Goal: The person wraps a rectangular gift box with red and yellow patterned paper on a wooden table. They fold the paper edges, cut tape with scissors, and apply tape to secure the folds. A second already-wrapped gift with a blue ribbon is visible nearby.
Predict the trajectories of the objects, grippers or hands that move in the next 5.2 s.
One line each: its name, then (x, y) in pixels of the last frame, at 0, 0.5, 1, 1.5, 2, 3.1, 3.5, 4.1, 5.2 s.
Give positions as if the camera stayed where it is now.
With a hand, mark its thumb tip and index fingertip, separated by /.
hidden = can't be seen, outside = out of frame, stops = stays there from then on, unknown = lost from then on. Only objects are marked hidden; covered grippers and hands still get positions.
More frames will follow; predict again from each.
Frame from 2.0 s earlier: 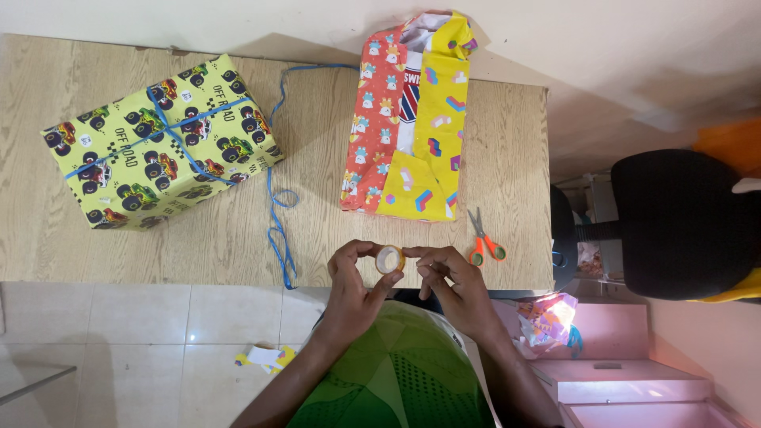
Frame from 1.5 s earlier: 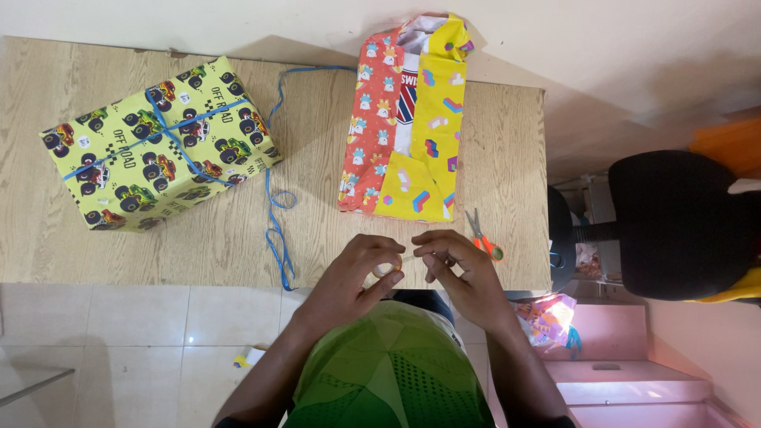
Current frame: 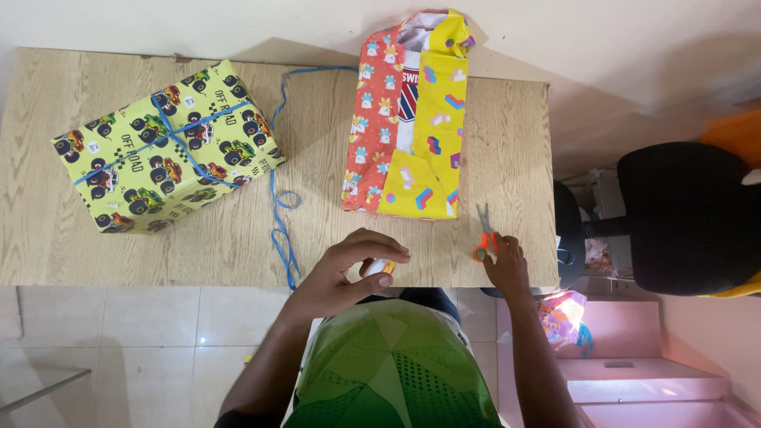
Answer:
small roll of clear tape: (379, 269) (376, 273) (378, 276) (376, 273) (376, 273) (355, 253) (350, 249) stops
orange-handled scissors: (486, 235) (495, 258) (444, 300) (435, 291) (433, 287) (488, 232) (479, 235) (478, 224) (478, 224)
left hand: (392, 279)/(405, 258) (391, 283)/(402, 260) (395, 291)/(405, 262) (394, 289)/(404, 260) (392, 288)/(402, 257) (369, 257)/(369, 227) (363, 252)/(352, 226) (385, 273)/(377, 235) (360, 200)/(354, 188)
right hand: (483, 257)/(495, 232) (487, 280)/(494, 255) (443, 347)/(460, 302) (436, 336)/(443, 291) (435, 331)/(441, 287) (483, 251)/(498, 227) (478, 255)/(489, 232) (415, 269)/(407, 234) (400, 226)/(388, 188)

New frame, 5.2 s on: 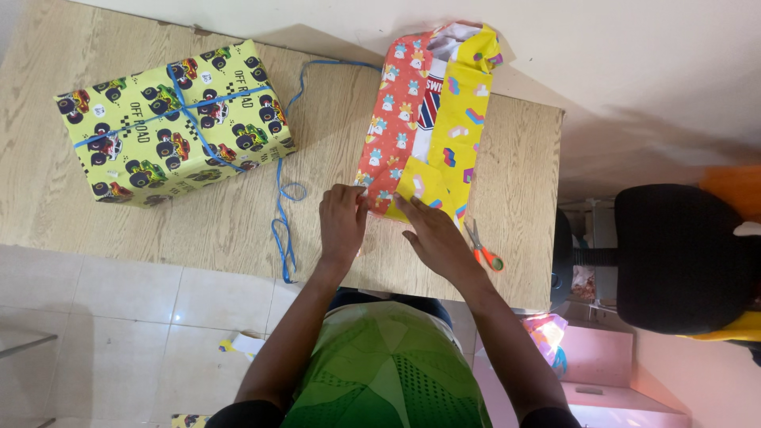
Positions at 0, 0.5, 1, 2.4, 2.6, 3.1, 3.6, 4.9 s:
left hand: (368, 204)/(364, 191) (367, 191)/(357, 189) (364, 185)/(357, 181) (414, 209)/(390, 177) (414, 206)/(390, 177) (415, 206)/(386, 182) (415, 207)/(384, 179) (415, 206)/(381, 170)
right hand: (404, 236)/(400, 197) (403, 228)/(405, 188) (406, 228)/(408, 194) (393, 165)/(395, 164) (393, 164)/(393, 164) (387, 160)/(388, 160) stops

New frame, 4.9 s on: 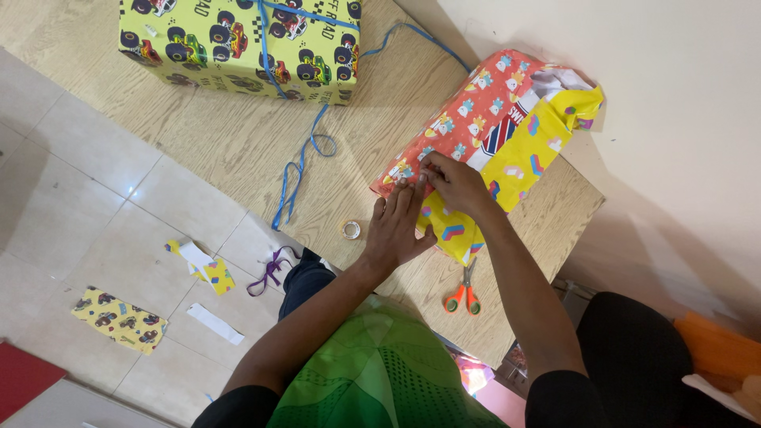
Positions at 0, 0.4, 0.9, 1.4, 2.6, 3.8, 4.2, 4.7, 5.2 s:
box in red and yellow wrapping paper: (486, 150) (486, 150) (486, 150) (486, 150) (483, 164) (467, 177) stops
left hand: (429, 228)/(419, 179) (429, 228)/(419, 183) (430, 225)/(420, 192) (431, 228)/(418, 192) (423, 205)/(398, 154) (433, 219)/(438, 203) (433, 220)/(441, 209) (438, 217)/(440, 211) (435, 207)/(444, 196)
right hand: (424, 174)/(425, 173) (422, 172)/(425, 171) (422, 173)/(427, 167) (427, 162)/(448, 149) (461, 249)/(486, 241) (447, 237)/(463, 235) (444, 233)/(451, 221) (445, 233)/(451, 227) (444, 233)/(458, 223)

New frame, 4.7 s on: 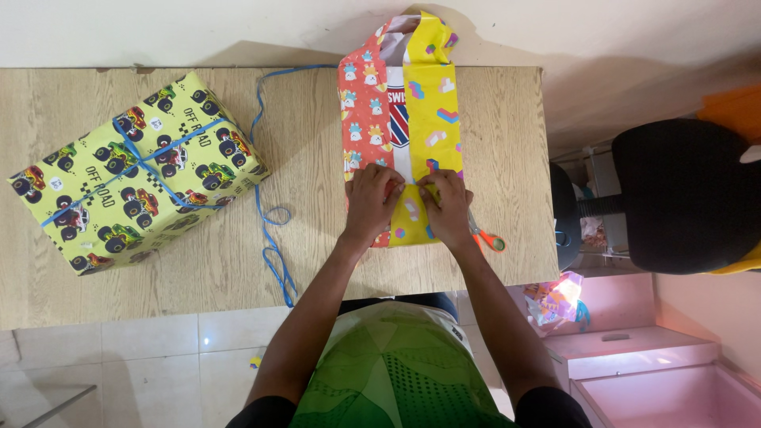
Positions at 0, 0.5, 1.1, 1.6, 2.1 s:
small roll of clear tape: (341, 256) (341, 256) (341, 256) (335, 270) (363, 311)
left hand: (402, 187)/(399, 181) (392, 182)/(391, 168) (348, 256)/(330, 233) (349, 276)/(326, 246) (377, 303)/(327, 266)
right hand: (421, 192)/(421, 184) (421, 193)/(424, 177) (462, 198)/(472, 183) (463, 222)/(476, 205) (403, 301)/(400, 247)

